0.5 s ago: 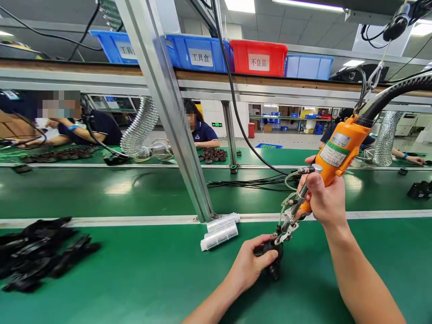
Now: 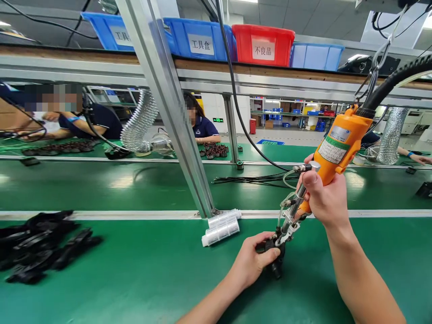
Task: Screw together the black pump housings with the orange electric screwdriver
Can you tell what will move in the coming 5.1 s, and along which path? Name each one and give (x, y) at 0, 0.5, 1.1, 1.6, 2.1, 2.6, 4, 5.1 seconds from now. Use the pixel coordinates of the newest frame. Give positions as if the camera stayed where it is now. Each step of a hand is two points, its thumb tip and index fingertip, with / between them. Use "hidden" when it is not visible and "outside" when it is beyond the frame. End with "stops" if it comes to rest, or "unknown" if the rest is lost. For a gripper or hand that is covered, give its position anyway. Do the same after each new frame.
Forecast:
orange electric screwdriver: (332, 157) (309, 167) (364, 155) (342, 158) (313, 168) (356, 159) (314, 168) (318, 160)
left hand: (282, 250)/(281, 243) (281, 250)/(280, 247) (279, 253)/(276, 234) (282, 254)/(281, 241) (282, 254)/(281, 241) (268, 258)/(265, 240) (278, 257)/(273, 231) (281, 250)/(280, 233)
right hand: (296, 173)/(303, 165) (279, 179)/(292, 177) (331, 174)/(329, 162) (307, 175)/(312, 164) (278, 187)/(293, 182) (316, 174)/(328, 164) (280, 182)/(296, 176) (286, 178)/(301, 177)

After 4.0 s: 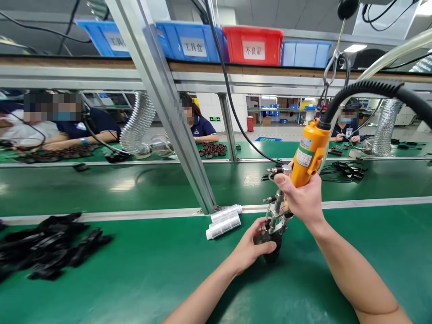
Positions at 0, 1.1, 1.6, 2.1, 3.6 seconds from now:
orange electric screwdriver: (305, 162) (308, 154) (310, 163) (401, 168) hidden
right hand: (274, 175)/(289, 170) (279, 171)/(294, 171) (281, 178)/(295, 168) outside/(402, 149) unknown

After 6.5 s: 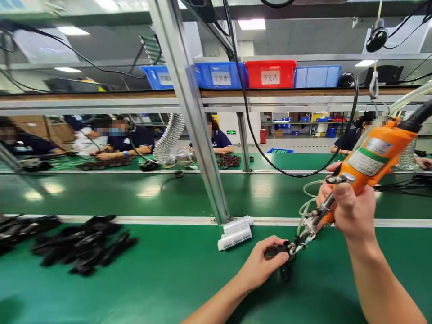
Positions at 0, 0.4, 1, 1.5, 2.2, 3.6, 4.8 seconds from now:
orange electric screwdriver: (361, 167) (343, 163) (321, 170) (328, 168) (340, 165) (342, 165) (362, 161)
left hand: (291, 255)/(288, 247) (291, 253)/(289, 248) (290, 253)/(290, 251) (285, 259)/(285, 239) (288, 260)/(286, 243) (290, 265)/(284, 232) (290, 267)/(282, 242)
right hand: (333, 181)/(329, 172) (311, 178)/(319, 170) (292, 182)/(304, 182) unknown

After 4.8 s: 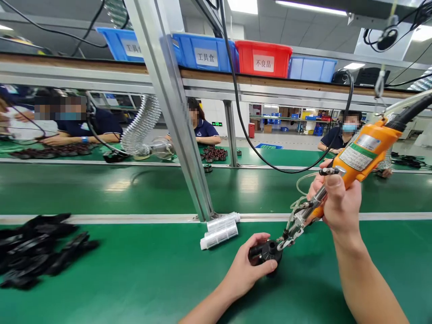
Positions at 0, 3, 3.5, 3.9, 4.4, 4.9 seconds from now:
orange electric screwdriver: (355, 160) hidden hidden (343, 167) (352, 167) (312, 170)
black pump housing: (269, 257) (276, 224) stops
black pump housing: hidden outside (252, 275) (268, 270) stops
left hand: (277, 265)/(270, 240) outside (258, 306)/(255, 262) (272, 269)/(274, 256) (272, 270)/(276, 255) (275, 268)/(275, 267)

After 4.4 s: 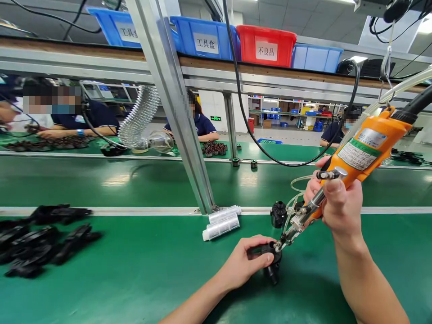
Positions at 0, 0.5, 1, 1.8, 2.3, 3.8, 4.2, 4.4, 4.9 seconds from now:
orange electric screwdriver: (356, 157) (316, 161) (327, 166) (346, 158) (314, 164) (334, 158) (306, 164) (305, 163) (353, 153)
black pump housing: (270, 260) (270, 259) (273, 261) (271, 257) (270, 258) (269, 254) (269, 256) (269, 255) (266, 252)
left hand: (273, 259)/(277, 246) (276, 257)/(276, 256) (277, 264)/(271, 251) (278, 265)/(272, 243) (278, 264)/(273, 242) (274, 255)/(272, 228) (273, 255)/(270, 228) (273, 256)/(269, 229) (274, 257)/(266, 237)
right hand: (322, 179)/(318, 168) (281, 183)/(294, 179) (292, 180)/(305, 171) (308, 180)/(314, 167) (275, 188)/(291, 183) (296, 174)/(306, 166) (273, 180)/(289, 181) (272, 180)/(288, 181) (311, 170)/(320, 164)

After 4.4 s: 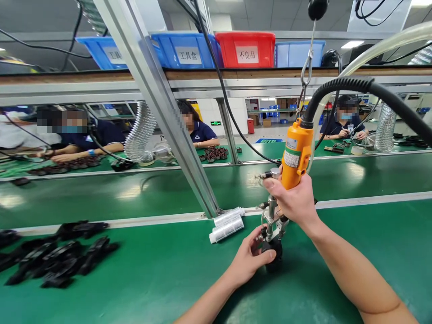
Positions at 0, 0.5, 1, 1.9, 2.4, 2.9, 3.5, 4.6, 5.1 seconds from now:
orange electric screwdriver: (293, 162) (334, 150) (306, 159) hidden (364, 144) (321, 188) stops
black pump housing: (272, 253) (268, 250) (268, 249) (261, 244) (258, 249) stops
translucent white plastic box: (227, 230) (227, 230) (227, 230) (227, 230) (226, 231) (225, 239) (219, 241) (218, 241) (219, 237)
left hand: (275, 253)/(271, 228) (276, 254)/(268, 235) (279, 253)/(275, 238) (272, 255)/(262, 235) (222, 229)/(225, 230) (223, 240)/(223, 229) (225, 240)/(222, 229) (224, 244)/(221, 221) (215, 236)/(220, 238)
right hand: (261, 183)/(279, 181) (296, 169)/(308, 162) (271, 180)/(288, 176) (315, 163)/(324, 159) (328, 152)/(339, 149) unknown

